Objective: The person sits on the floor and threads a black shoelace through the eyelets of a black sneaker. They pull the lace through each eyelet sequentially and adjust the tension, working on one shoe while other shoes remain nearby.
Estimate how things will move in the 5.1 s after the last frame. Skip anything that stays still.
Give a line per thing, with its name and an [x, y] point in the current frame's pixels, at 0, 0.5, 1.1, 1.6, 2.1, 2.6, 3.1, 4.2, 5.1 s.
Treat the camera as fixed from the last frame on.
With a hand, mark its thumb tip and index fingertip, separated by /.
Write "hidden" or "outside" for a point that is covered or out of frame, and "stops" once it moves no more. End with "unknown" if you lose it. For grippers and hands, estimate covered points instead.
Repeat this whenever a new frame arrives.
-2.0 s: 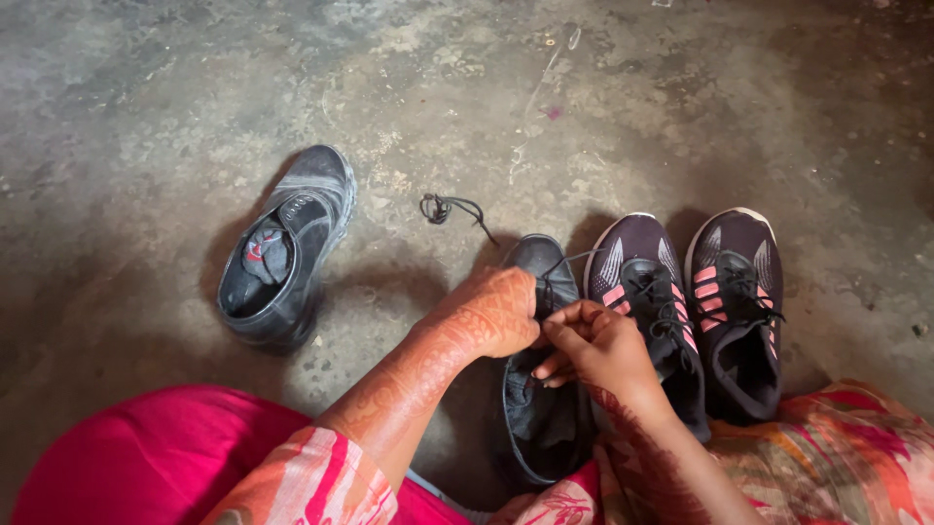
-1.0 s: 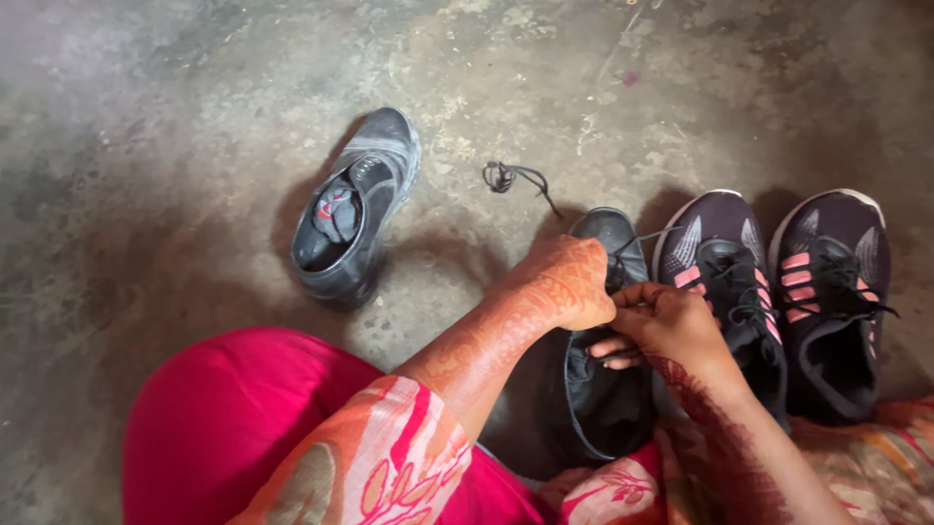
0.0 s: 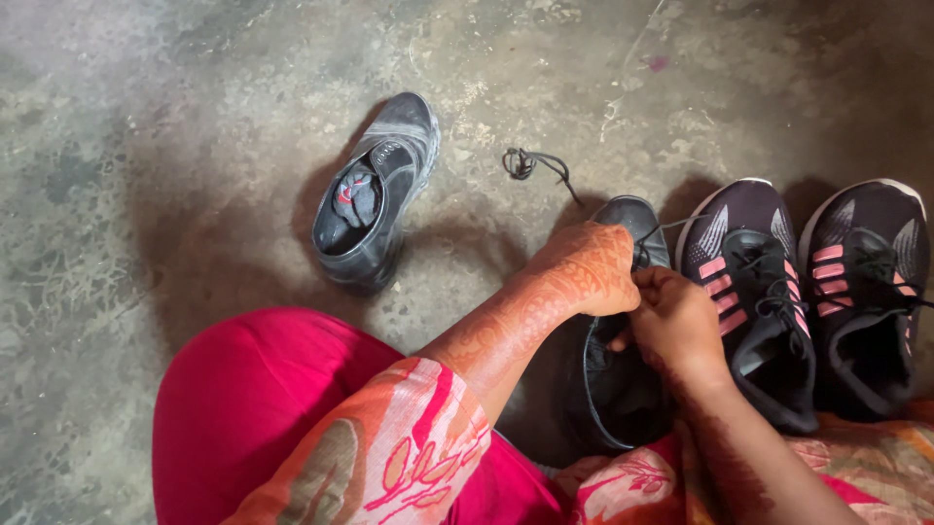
black shoelace: [642, 257] [642, 255] [644, 256] [646, 259] [646, 259] [642, 257] [637, 258] [652, 272] [665, 286]
left hand: [619, 291]/[607, 274] [624, 284]/[606, 273] [626, 277]/[611, 267] [617, 280]/[596, 283] [615, 281]/[603, 288] [609, 281]/[587, 283] [604, 212]/[586, 208] [614, 282]/[598, 275] [676, 276]/[669, 256]
right hand: [625, 292]/[620, 288] [624, 291]/[618, 289] [623, 293]/[614, 285] [619, 287]/[615, 291] [625, 291]/[623, 288] [625, 292]/[638, 287] [635, 294]/[662, 271] [677, 281]/[686, 268] [636, 286]/[638, 265]

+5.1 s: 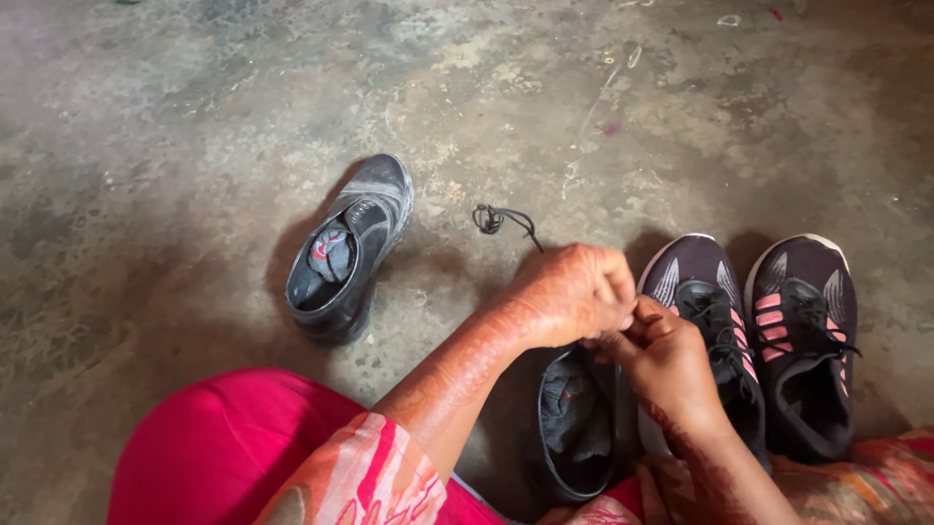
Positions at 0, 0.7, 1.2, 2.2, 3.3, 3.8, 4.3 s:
black shoelace: [617, 332] [610, 308] [592, 316] [596, 303] [585, 303] stops
left hand: [624, 323]/[617, 304] [595, 327]/[585, 318] [583, 284]/[571, 282] [604, 287]/[593, 278] [568, 298]/[564, 305] [559, 305]/[556, 287] [553, 310]/[552, 311]
right hand: [593, 333]/[594, 312] [627, 313]/[630, 306] [624, 335]/[634, 322] [597, 331]/[595, 312] [621, 316]/[620, 304] stops

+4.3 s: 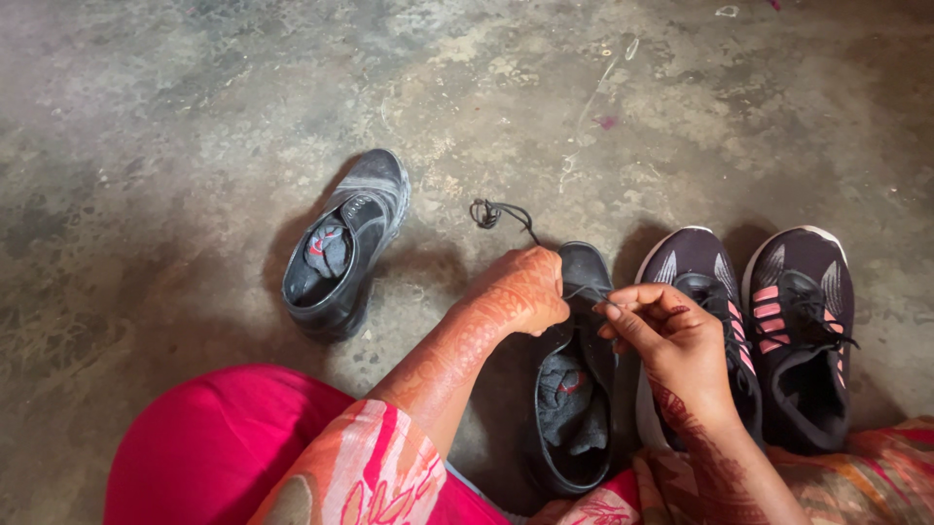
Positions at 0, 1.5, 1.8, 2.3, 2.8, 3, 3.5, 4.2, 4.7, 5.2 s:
black shoelace: [581, 298] [583, 308] [582, 307] [584, 305] [601, 318] [600, 317] [609, 311] [595, 325] [590, 316] [601, 305]
left hand: [550, 306]/[550, 306] [563, 326]/[555, 317] [559, 317]/[559, 316] [561, 314]/[562, 301] [566, 307]/[574, 302] [569, 316]/[583, 313] [567, 324]/[585, 319] [586, 307]/[567, 300] [572, 288]/[558, 277] [577, 332]/[578, 326]
right hand: [615, 312]/[614, 300] [575, 350]/[589, 336] [577, 340]/[587, 335] [575, 344]/[586, 336] [677, 312]/[664, 326] [661, 298]/[658, 322] [703, 286]/[686, 297] [629, 351]/[635, 337] [626, 328]/[629, 319] [651, 295]/[650, 294]

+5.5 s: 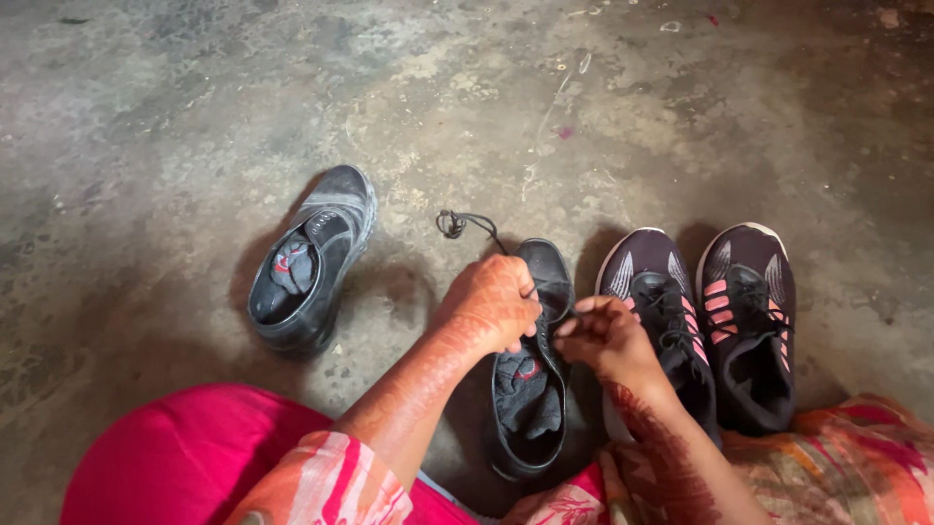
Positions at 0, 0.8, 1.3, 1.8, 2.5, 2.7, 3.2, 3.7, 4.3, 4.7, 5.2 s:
black shoelace: [544, 321] [549, 309] [554, 306] [557, 309] [544, 311] [544, 326] [543, 322] [554, 314] [551, 298] [549, 314] [555, 307]
left hand: [535, 308]/[530, 314] [521, 367]/[514, 392] [519, 335]/[520, 339] [549, 334]/[537, 334] [540, 281]/[523, 290] [524, 313]/[527, 304] [530, 284]/[535, 279] [563, 282]/[569, 265] [534, 310]/[544, 283] [548, 298]/[554, 262] [563, 277]/[562, 266]
right hand: [565, 341]/[581, 307] [562, 330]/[583, 293] [555, 332]/[575, 290] [566, 333]/[581, 294] [583, 323]/[579, 303] [593, 319]/[588, 306] [600, 319]/[595, 309] [562, 315]/[563, 303] [579, 302]/[576, 298] [581, 319]/[587, 316] [572, 318]/[570, 290]

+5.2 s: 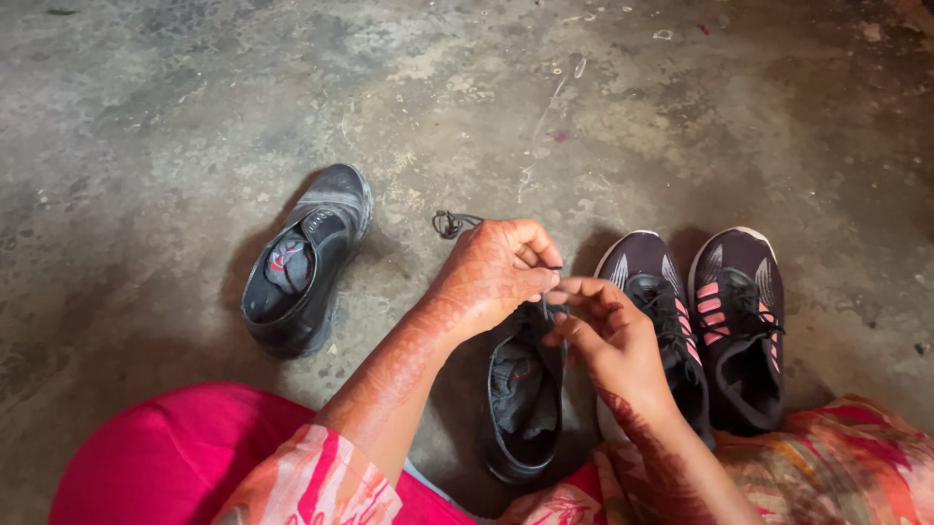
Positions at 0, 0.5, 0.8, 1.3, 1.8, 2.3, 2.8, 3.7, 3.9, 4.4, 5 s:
black shoelace: [544, 308] [546, 313] [526, 333] [521, 321] [521, 322] [518, 322] [516, 314] [537, 318] [531, 323] [546, 323] [545, 329]
left hand: [553, 278]/[552, 266] [545, 319]/[534, 297] [494, 302]/[490, 305] [492, 316]/[489, 321] [495, 319]/[491, 323] [480, 336]/[482, 333] [511, 268]/[502, 276] [506, 334]/[505, 327] [499, 323]/[504, 321] [544, 319]/[549, 313] [538, 327]/[535, 336]
right hand: [561, 318]/[559, 291] [561, 310]/[558, 311] [542, 337]/[538, 332] [511, 355]/[533, 353] [510, 351]/[531, 345] [511, 347]/[539, 330] [521, 348]/[536, 330] [559, 319]/[550, 319] [569, 356]/[571, 336] [552, 336]/[552, 329] [556, 330]/[559, 322]

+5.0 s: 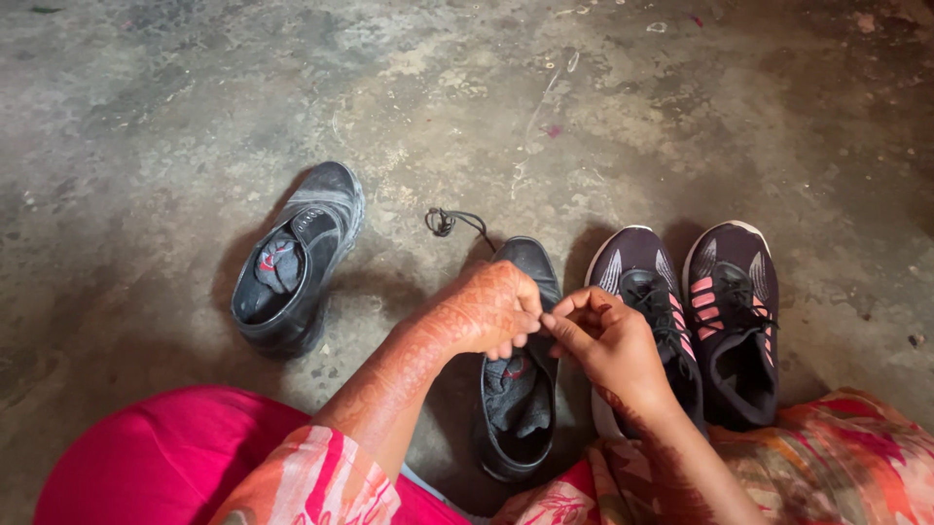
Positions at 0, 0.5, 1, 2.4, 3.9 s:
black shoelace: [539, 324] [538, 331] [543, 326] [553, 304] [544, 321]
left hand: [532, 322]/[529, 330] [514, 333]/[516, 323] [521, 329]/[522, 326] [536, 324]/[527, 319] [542, 319]/[533, 312]
right hand: [550, 324]/[553, 316] [546, 351]/[557, 331] [551, 345]/[559, 329] [615, 265]/[601, 272] [555, 327]/[559, 324]

